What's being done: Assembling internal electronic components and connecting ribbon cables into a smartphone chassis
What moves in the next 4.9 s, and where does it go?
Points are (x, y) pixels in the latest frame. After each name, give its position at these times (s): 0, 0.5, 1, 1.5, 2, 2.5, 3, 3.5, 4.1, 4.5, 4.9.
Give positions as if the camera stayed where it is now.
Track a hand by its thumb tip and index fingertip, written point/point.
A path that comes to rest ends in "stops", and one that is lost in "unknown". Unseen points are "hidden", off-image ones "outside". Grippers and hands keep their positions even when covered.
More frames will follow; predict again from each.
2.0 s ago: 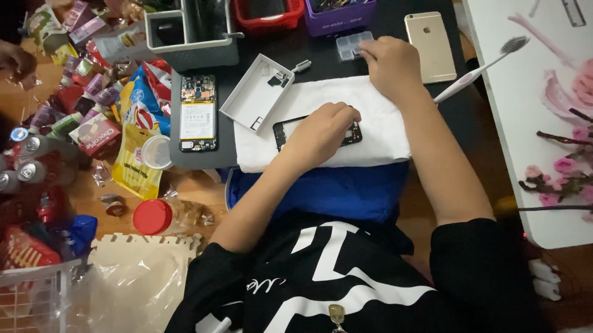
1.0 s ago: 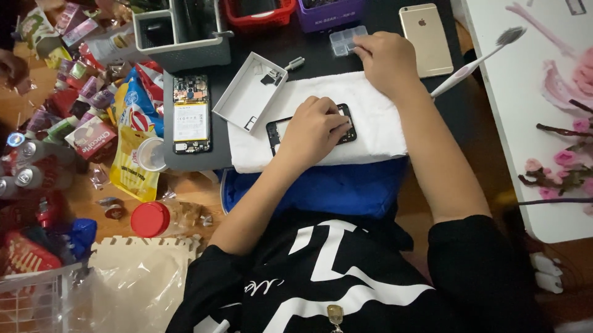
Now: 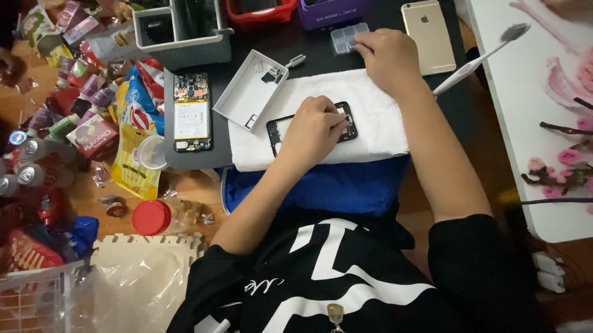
left hand: (345, 121)/(343, 125) (344, 121)/(344, 121) (331, 104)/(330, 90) (340, 68)/(344, 48) (338, 71)/(340, 48) (337, 68)/(342, 44) (336, 68)/(342, 49) (338, 68)/(341, 46) (337, 67)/(340, 48) (324, 61)/(338, 55) (325, 60)/(337, 52)
right hand: (359, 49)/(356, 39) (359, 48)/(356, 38) (360, 40)/(359, 39) (352, 26)/(359, 30) (374, 14)/(365, 4) (350, 31)/(356, 33) (345, 38)/(352, 39) (349, 30)/(355, 32) (347, 35)/(354, 38) (341, 40)/(350, 42) (347, 36)/(356, 42)

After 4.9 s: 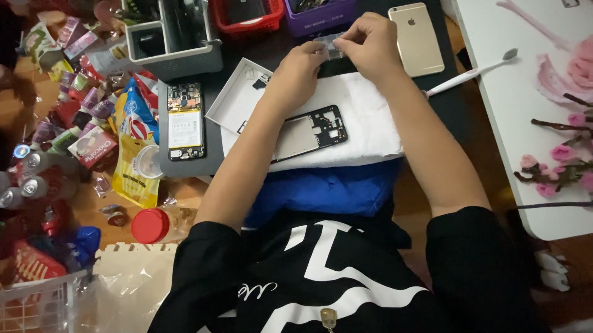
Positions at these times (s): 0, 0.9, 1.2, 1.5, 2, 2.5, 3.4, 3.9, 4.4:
left hand: (313, 65)/(325, 57) (314, 66)/(326, 57) (312, 65)/(326, 56) (312, 64)/(325, 59) (311, 67)/(325, 60) (312, 66)/(327, 57) (313, 66)/(326, 59) (312, 67)/(323, 63) (312, 69)/(320, 67)
right hand: (334, 40)/(342, 46) (330, 43)/(337, 46) (329, 43)/(337, 45) (328, 45)/(336, 47) (351, 21)/(351, 20) (345, 57)/(327, 52) (332, 60)/(332, 59) (331, 49)/(337, 51) (333, 47)/(335, 49)

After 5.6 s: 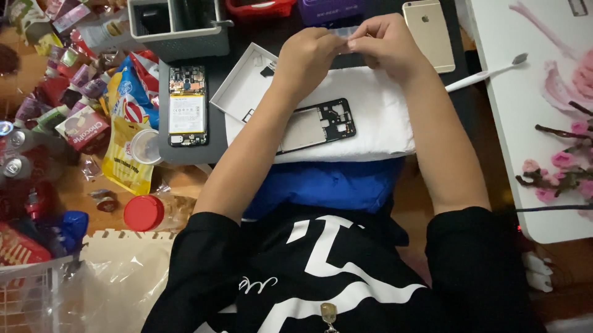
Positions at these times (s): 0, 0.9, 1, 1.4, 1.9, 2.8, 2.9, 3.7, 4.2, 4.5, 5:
small metal precision screwdriver: hidden hidden hidden (378, 16) (429, 31) (365, 125) (365, 125) (343, 93) (344, 83) (357, 106) (359, 129)
left hand: (332, 46)/(340, 45) (356, 46)/(354, 49) (355, 47)/(354, 50) (338, 24)/(339, 32) (346, 67)/(345, 65) (338, 127)/(337, 126) (337, 127)/(337, 125) (320, 85)/(322, 92) (324, 83)/(325, 85) (334, 107)/(330, 104) (339, 129)/(339, 123)
right hand: (349, 44)/(350, 49) (368, 17)/(354, 9) (373, 12)/(362, 17) (378, 10)/(364, 8) (418, 39)/(408, 37) (361, 128)/(367, 117) (361, 126)/(365, 117) (338, 89)/(341, 89) (351, 80)/(347, 78) (368, 105)/(362, 102) (366, 127)/(365, 127)

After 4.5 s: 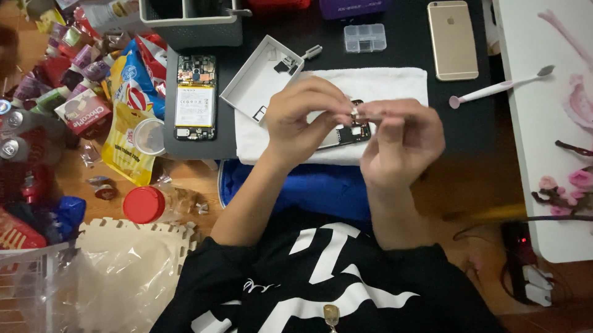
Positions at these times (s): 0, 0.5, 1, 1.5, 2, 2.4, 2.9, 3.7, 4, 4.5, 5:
small metal precision screwdriver: (382, 115) (385, 141) (383, 143) (385, 144) (384, 142) (383, 142) (375, 136) (399, 94) (396, 99) (378, 134) (374, 135)
left hand: (357, 114)/(354, 111) (362, 139)/(363, 133) (362, 139)/(362, 135) (358, 135)/(363, 130) (357, 132)/(363, 128) (360, 133)/(365, 132) (358, 126)/(359, 126) (337, 91)/(345, 90) (342, 100)/(345, 100) (352, 127)/(360, 133) (352, 126)/(359, 130)
right hand: (395, 114)/(388, 110) (393, 140)/(390, 139) (389, 145)/(387, 142) (389, 145)/(389, 143) (389, 144)/(389, 141) (384, 143)/(385, 142) (375, 133)/(376, 136) (410, 91)/(401, 88) (407, 96)/(396, 94) (386, 132)/(377, 132) (376, 134)/(371, 132)

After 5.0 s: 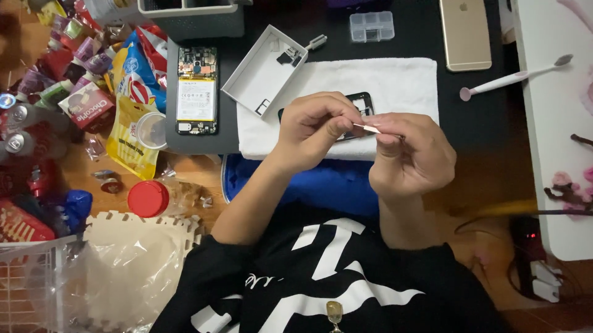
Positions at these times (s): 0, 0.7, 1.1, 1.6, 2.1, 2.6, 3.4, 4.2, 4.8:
small metal precision screwdriver: (378, 130) (379, 138) (379, 138) (378, 136) (380, 124) (383, 108) (379, 98) (378, 91) (381, 95)
left hand: (355, 122)/(363, 126) (360, 125)/(370, 126) (360, 127)/(369, 126) (361, 125)/(369, 125) (361, 117)/(372, 116) (356, 103)/(372, 101) (347, 91)/(369, 96) (353, 100)/(366, 92) (355, 102)/(368, 95)
right hand: (381, 130)/(376, 127) (379, 141)/(380, 134) (379, 139)/(382, 134) (375, 138)/(379, 134) (386, 125)/(381, 122) (391, 107)/(383, 104) (389, 92)/(377, 99) (390, 81)/(377, 92) (395, 84)/(381, 95)

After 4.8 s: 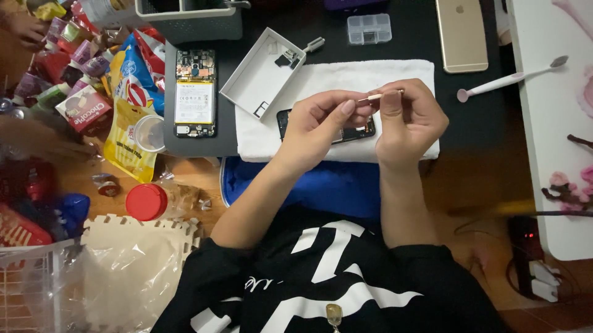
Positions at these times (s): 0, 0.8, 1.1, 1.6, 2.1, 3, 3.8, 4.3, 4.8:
small metal precision screwdriver: (380, 95) (386, 113) (386, 118) (384, 121) (383, 120) (379, 101) (377, 100) (379, 101) (375, 97)
left hand: (354, 101)/(367, 95) (359, 113)/(371, 115) (361, 118)/(373, 121) (360, 119)/(371, 121) (359, 121)/(373, 117) (359, 114)/(369, 113) (361, 111)/(367, 110) (363, 109)/(359, 107) (363, 103)/(357, 100)
right hand: (394, 84)/(380, 95) (400, 106)/(386, 111) (401, 112)/(387, 116) (396, 118)/(384, 118) (395, 116)/(388, 116) (382, 91)/(374, 103) (382, 90)/(371, 104) (381, 93)/(372, 102) (381, 89)/(367, 99)

